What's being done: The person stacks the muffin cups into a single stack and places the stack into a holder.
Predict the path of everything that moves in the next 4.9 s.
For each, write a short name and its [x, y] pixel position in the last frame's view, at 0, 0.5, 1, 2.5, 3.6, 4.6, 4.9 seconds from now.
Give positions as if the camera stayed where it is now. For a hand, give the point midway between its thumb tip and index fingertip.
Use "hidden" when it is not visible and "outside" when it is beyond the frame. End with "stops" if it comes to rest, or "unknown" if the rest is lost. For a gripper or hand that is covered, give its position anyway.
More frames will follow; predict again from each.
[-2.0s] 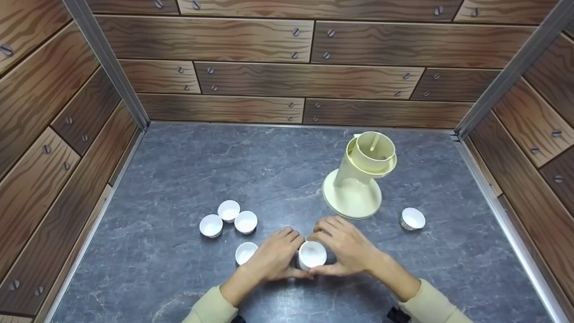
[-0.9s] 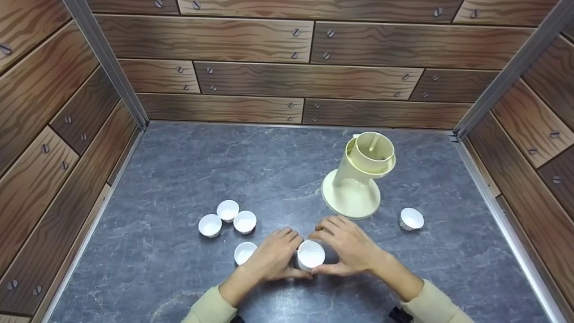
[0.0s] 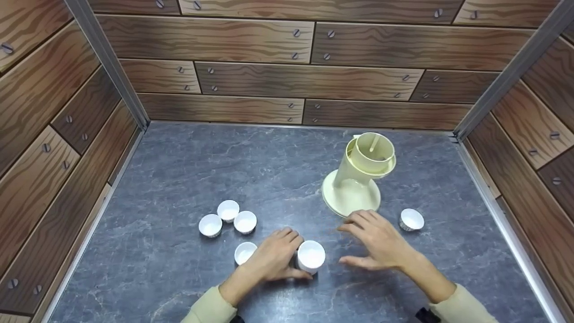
right hand: [346, 246] [359, 236] [375, 224] [406, 217] [411, 220] [409, 221] [405, 221]

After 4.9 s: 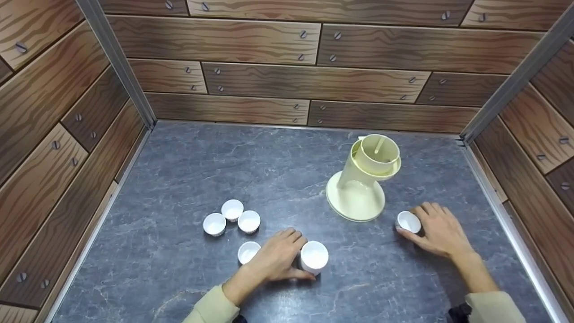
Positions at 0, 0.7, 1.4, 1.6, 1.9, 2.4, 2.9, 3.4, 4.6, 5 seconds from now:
white paper muffin cup: [408, 223] [396, 221] [383, 226] [380, 228] [372, 232] [358, 234] [348, 237] [335, 244] [323, 249] [320, 248]
right hand: [410, 224] [398, 224] [385, 228] [381, 230] [373, 234] [360, 236] [350, 240] [337, 247] [325, 252] [322, 251]

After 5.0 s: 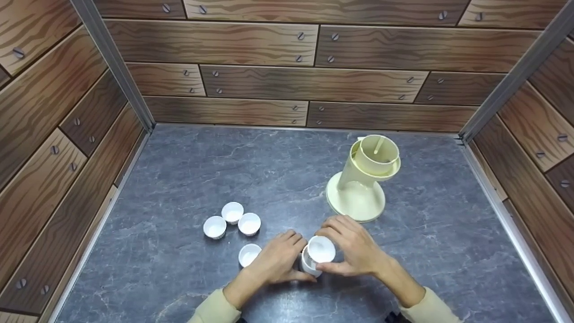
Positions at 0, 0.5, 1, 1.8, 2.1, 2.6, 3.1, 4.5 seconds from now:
stack of white muffin cups: [311, 262] [313, 262] [314, 261] [315, 258] [316, 258] stops
left hand: [319, 265] [319, 264] [319, 264] [320, 264] [321, 263] [323, 261] [323, 259] [285, 256]

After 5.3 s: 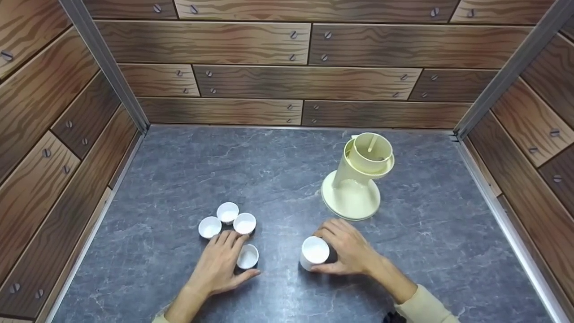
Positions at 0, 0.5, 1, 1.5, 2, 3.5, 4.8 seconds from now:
white paper muffin cup: [248, 257] [247, 256] [247, 256] [252, 255] [263, 251] [288, 245] [302, 241]
left hand: [264, 255] [259, 257] [257, 258] [263, 257] [273, 254] [297, 248] [313, 245]

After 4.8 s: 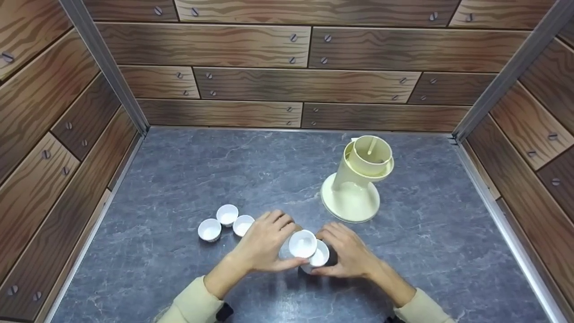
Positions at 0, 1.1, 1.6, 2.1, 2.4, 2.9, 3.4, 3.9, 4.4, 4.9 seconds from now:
white paper muffin cup: [302, 244] [313, 248] stops
left hand: [312, 248] [321, 250] [323, 251] [323, 252] [324, 253] [323, 254] [317, 252] [298, 248] [280, 243] [270, 236]

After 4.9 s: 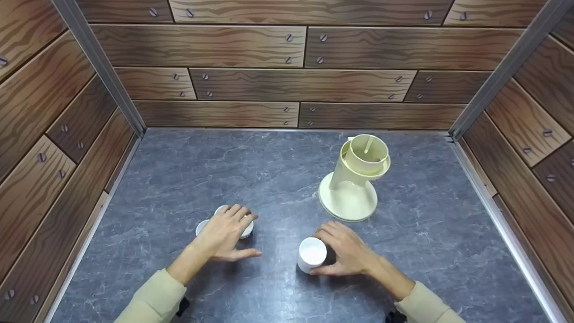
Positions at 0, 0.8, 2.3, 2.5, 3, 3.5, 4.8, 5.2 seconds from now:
white paper muffin cup: [247, 230] [247, 230] [246, 228] [249, 229] [255, 232] [263, 235] [285, 242] [290, 241]
left hand: [268, 236] [258, 227] [256, 230] [259, 231] [265, 234] [274, 237] [296, 244] [300, 242]

